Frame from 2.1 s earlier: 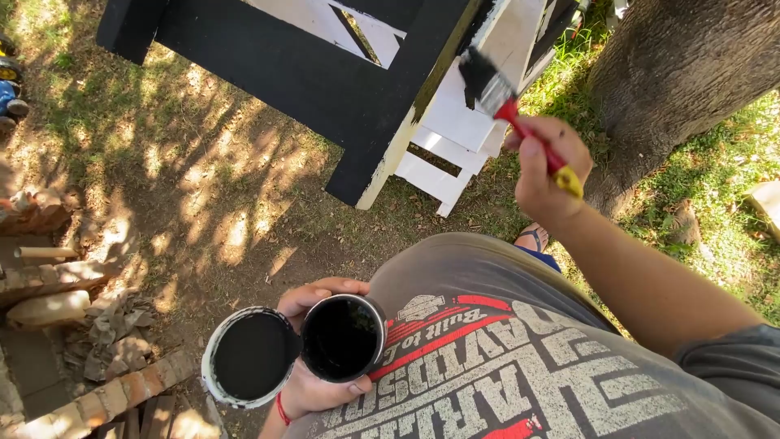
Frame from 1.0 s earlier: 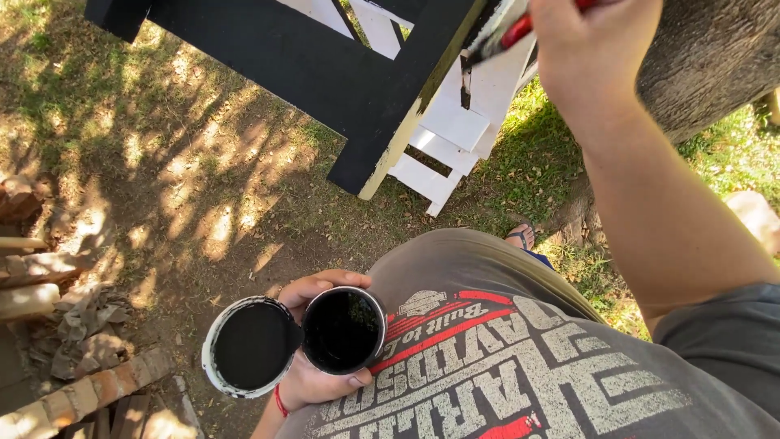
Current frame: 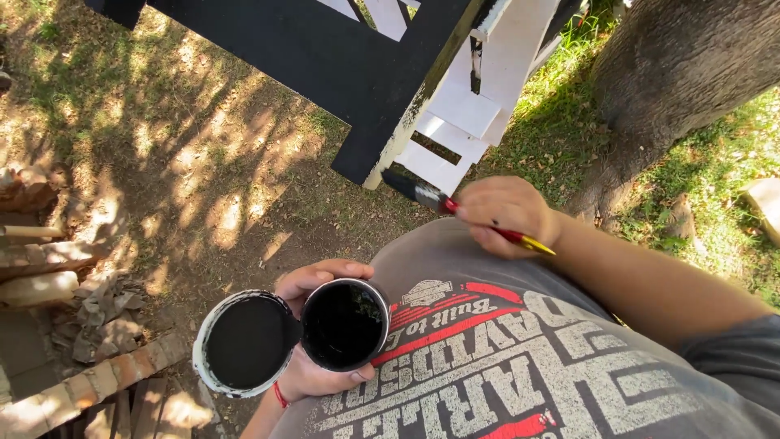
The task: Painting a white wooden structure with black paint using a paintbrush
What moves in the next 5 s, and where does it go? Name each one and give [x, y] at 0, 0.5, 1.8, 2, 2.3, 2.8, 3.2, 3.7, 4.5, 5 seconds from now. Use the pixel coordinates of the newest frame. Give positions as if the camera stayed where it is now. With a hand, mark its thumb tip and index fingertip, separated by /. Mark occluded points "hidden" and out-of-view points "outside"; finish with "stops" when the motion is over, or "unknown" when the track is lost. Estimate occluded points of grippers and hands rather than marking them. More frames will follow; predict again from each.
red and yellow handled paintbrush: [458, 210] [511, 106] [495, 115] [531, 95] [462, 156] [512, 136] [512, 166] [506, 170] [466, 221] [509, 94]
black paint jar with attached lid: [345, 323] [362, 322] [399, 320] [402, 315] [404, 315] [404, 318] [398, 318] [383, 324] [388, 326] [406, 312]
left hand: [366, 374]/[326, 280] [387, 374]/[352, 270] [428, 363]/[395, 272] [432, 354]/[396, 270] [429, 352]/[395, 271] [424, 359]/[400, 272] [425, 356]/[390, 273] [407, 360]/[377, 281] [412, 366]/[383, 277] [437, 355]/[402, 265]
right hand: [472, 225]/[457, 217] [525, 123]/[508, 123] [507, 106]/[500, 112] [549, 98]/[542, 93] [474, 160]/[465, 158] [527, 145]/[517, 150] [528, 174]/[521, 174] [517, 179]/[512, 176] [470, 227]/[461, 226] [522, 82]/[516, 91]

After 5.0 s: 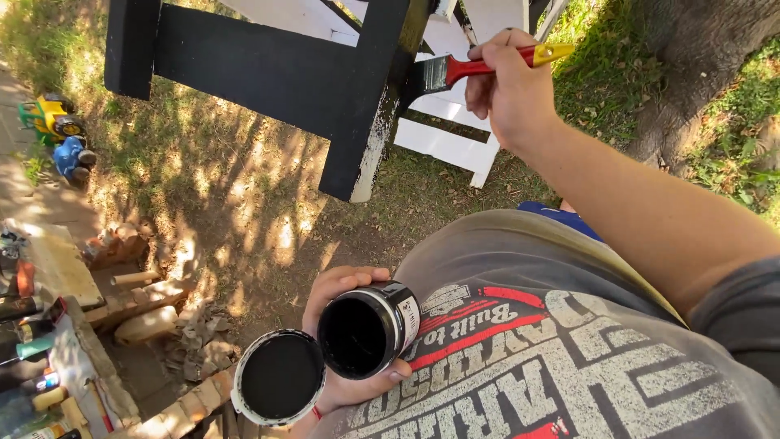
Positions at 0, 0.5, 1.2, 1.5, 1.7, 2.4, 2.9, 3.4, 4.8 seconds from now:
red and yellow handled paintbrush: [473, 67] [492, 53] outside [571, 266] [394, 304] [431, 185] [465, 136] [453, 134] [444, 158]
black paint jar with attached lid: [366, 329] [360, 330] [342, 284] [321, 301] [313, 310] [314, 282] [305, 297] [278, 322] [280, 370]
left hand: [402, 370]/[359, 281] [396, 372]/[351, 281] [378, 307]/[309, 251] [354, 321]/[288, 269] [333, 331]/[289, 275] [348, 304]/[288, 255] [342, 313]/[292, 269] [311, 346]/[284, 297] [314, 392]/[272, 335]
right hand: [485, 50]/[479, 62] [508, 33]/[505, 44] [728, 134]/[673, 80] [629, 360]/[610, 284] [449, 366]/[391, 300] [433, 156]/[451, 179] [484, 118]/[461, 146] [478, 126]/[465, 138] [458, 161]/[442, 156]

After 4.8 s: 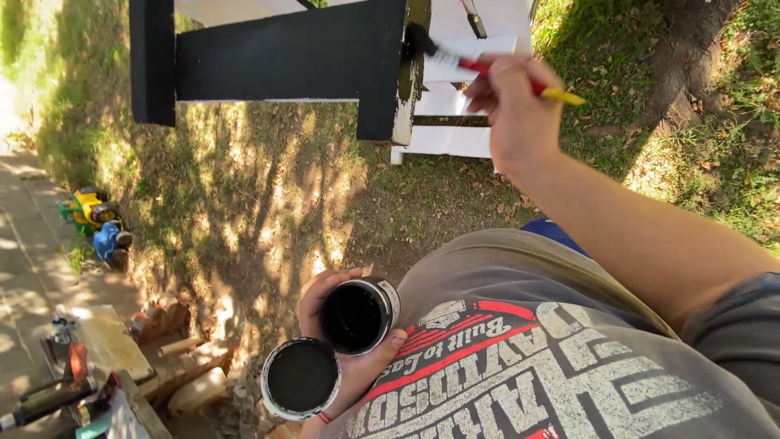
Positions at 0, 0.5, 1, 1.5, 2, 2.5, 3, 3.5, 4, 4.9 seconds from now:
red and yellow handled paintbrush: [479, 67] [475, 74] [480, 92] [500, 67] [515, 44] [516, 11] [484, 78] [470, 122] [478, 134] [515, 127]
black paint jar with attached lid: [357, 315] [355, 315] [369, 307] [362, 313] [361, 309] [356, 301] [354, 299] [353, 291] [355, 292] [346, 296]
left hand: [401, 334]/[340, 280] [397, 332]/[342, 276] [414, 327]/[343, 269] [406, 330]/[334, 275] [406, 323]/[337, 276] [400, 315]/[331, 267] [398, 316]/[328, 264] [397, 311]/[331, 254] [398, 314]/[332, 255] [388, 316]/[321, 260]
right hand: [496, 65]/[477, 65] [484, 80]/[480, 74] [486, 94]/[478, 90] [512, 69]/[506, 65] [533, 47]/[530, 41] [524, 20]/[524, 3] [496, 81]/[501, 76] [481, 123]/[476, 123] [490, 139]/[483, 135] [533, 134]/[527, 129]

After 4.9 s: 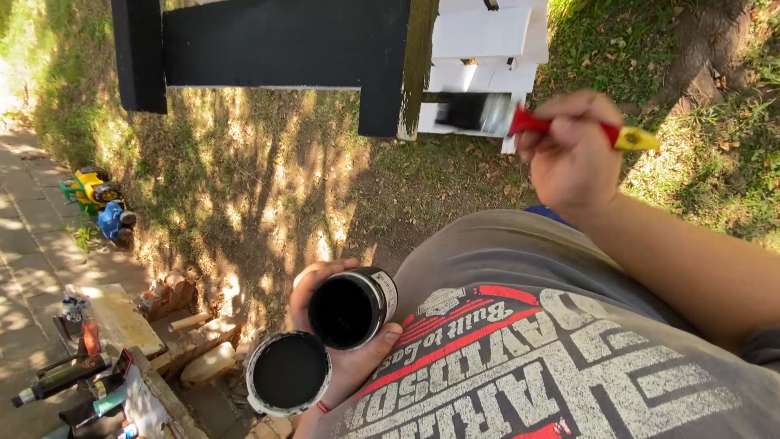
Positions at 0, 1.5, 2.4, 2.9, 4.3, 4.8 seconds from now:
red and yellow handled paintbrush: [534, 123] [530, 84] [492, 120] [510, 100] [448, 152] [485, 181]
black paint jar with attached lid: [351, 309] [338, 305] [335, 310] stops
left hand: [395, 330]/[325, 271] [380, 332]/[324, 268] [376, 335]/[323, 269] [378, 332]/[323, 270] [377, 337]/[325, 274] [371, 337]/[323, 268]
right hand: [553, 131]/[548, 126] [543, 91]/[536, 78] [509, 125]/[497, 121] [526, 96]/[519, 96] [455, 172]/[453, 156] [500, 187]/[485, 185]

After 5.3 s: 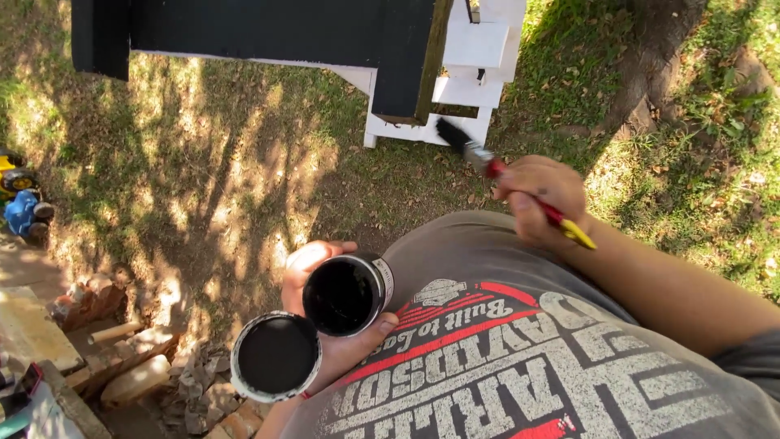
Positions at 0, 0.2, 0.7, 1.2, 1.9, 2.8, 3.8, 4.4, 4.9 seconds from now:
red and yellow handled paintbrush: [505, 176] [512, 156] [484, 171] [497, 181] [501, 110] [503, 94] [516, 36] outside [499, 67]
black paint jar with attached lid: [346, 294] [348, 293] [348, 297] [343, 302] [350, 304] [368, 288] [411, 288] [423, 317] [440, 323]
left hand: [388, 326]/[330, 258] [391, 322]/[334, 249] [394, 326]/[340, 254] [387, 333]/[319, 258] [396, 330]/[334, 262] [411, 314]/[346, 244] [458, 314]/[379, 245] [471, 333]/[383, 280] [489, 338]/[396, 287]
right hand: [517, 189]/[501, 192] [526, 189]/[510, 173] [494, 189]/[481, 180] [513, 196]/[497, 196] [507, 132]/[491, 137] [534, 83]/[497, 89] [533, 2]/[515, 28] outside [512, 64]/[503, 77]

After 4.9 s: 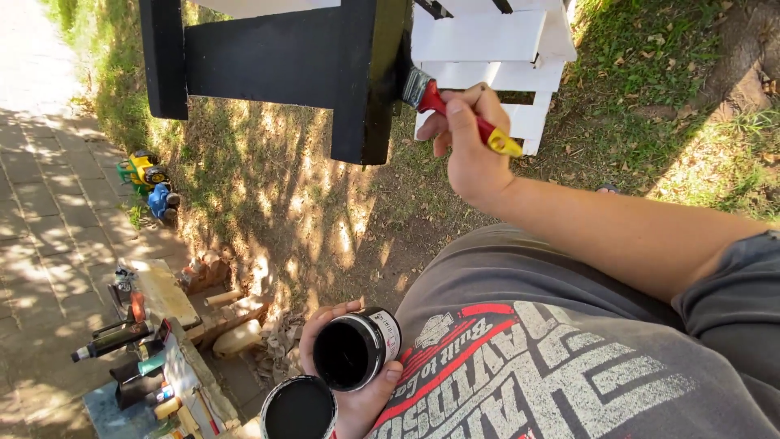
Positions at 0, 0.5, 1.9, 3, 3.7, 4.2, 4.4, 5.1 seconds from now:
red and yellow handled paintbrush: [441, 105] [498, 112] [503, 47] outside outside outside [476, 26] [437, 48]
black paint jar with attached lid: [356, 349] [363, 352] [370, 338] [408, 295] [429, 279] [416, 283] [412, 294] [378, 306]
left hand: [393, 368]/[328, 314] [400, 371]/[338, 314] [406, 354]/[340, 305] [456, 314]/[380, 254] [485, 305]/[399, 242] [470, 306]/[389, 247] [466, 313]/[387, 255] [423, 323]/[358, 269]
right hand: [454, 101]/[447, 113] [523, 97]/[512, 120] [524, 22]/[519, 40] outside outside outside [483, 72]/[468, 52] [447, 77]/[438, 83]

